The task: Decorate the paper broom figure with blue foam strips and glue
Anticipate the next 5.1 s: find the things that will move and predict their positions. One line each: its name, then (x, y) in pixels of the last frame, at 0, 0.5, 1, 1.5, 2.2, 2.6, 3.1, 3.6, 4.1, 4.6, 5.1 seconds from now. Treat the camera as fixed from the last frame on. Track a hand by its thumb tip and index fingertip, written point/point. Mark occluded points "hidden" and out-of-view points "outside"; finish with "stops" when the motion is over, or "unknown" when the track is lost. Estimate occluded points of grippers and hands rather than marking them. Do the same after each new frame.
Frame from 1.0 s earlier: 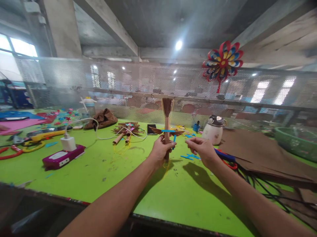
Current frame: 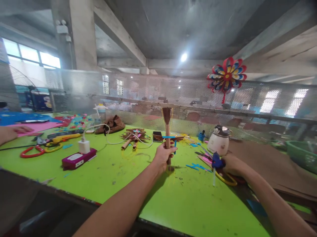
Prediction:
brown paper broom figure: (168, 135) (170, 138) (177, 138) stops
blue foam strip: (175, 146) (177, 150) (183, 151) stops
blue hot glue gun: (217, 162) (218, 142) (205, 144) stops
left hand: (179, 149)/(174, 145) (181, 152)/(176, 148) (187, 154)/(182, 149) (187, 155)/(182, 150) stops
right hand: (225, 168)/(222, 166) (218, 148)/(208, 144) (207, 151)/(197, 153) (206, 151)/(198, 153) (204, 151)/(197, 153) (204, 151)/(198, 154) (204, 150)/(199, 156) (204, 151)/(201, 158) (205, 150)/(203, 160) stops

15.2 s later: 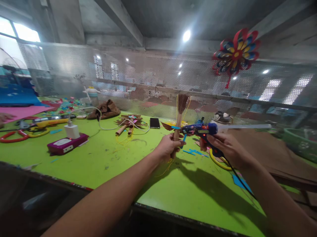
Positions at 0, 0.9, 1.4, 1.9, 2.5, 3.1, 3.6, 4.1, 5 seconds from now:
right hand: (208, 138)/(204, 146) (209, 137)/(204, 147) (209, 137)/(204, 146) (209, 138)/(203, 146) (209, 137)/(203, 146) (210, 136)/(203, 144) (209, 137)/(203, 144) (209, 135)/(202, 142) (210, 134)/(202, 140)

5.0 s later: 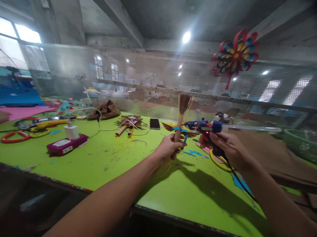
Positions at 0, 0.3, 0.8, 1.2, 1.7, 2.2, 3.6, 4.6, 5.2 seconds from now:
blue hot glue gun: (209, 128) (207, 130) (206, 131) (206, 132) (204, 132) (204, 132) (203, 134) (205, 132) (203, 134)
right hand: (210, 135)/(203, 141) (210, 137)/(201, 142) (209, 139)/(200, 143) (208, 140)/(201, 145) (207, 140)/(201, 148) (208, 140)/(202, 149) (207, 141)/(202, 151) (208, 139)/(203, 149) (207, 142)/(204, 153)

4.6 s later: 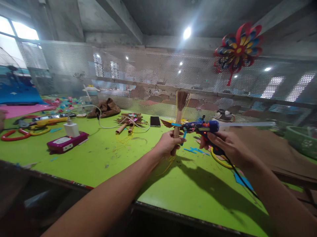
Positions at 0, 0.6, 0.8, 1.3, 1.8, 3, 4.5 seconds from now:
brown paper broom figure: (177, 123) (177, 123) (177, 123) (177, 123) (176, 123) (170, 118) (179, 124)
blue foam strip: (184, 135) (183, 136) (184, 136) (184, 136) (183, 136) (179, 132) (194, 131)
blue hot glue gun: (206, 128) (204, 130) (205, 129) (204, 130) (203, 131) (203, 145) (203, 145)
left hand: (187, 141)/(182, 136) (186, 140)/(181, 135) (186, 141)/(182, 135) (186, 141)/(182, 136) (186, 141)/(181, 136) (183, 134)/(176, 128) (184, 140)/(184, 133)
right hand: (209, 136)/(204, 146) (208, 139)/(205, 150) (209, 137)/(205, 148) (208, 137)/(204, 148) (208, 138)/(206, 150) (197, 133)/(194, 135) (200, 125)/(200, 127)

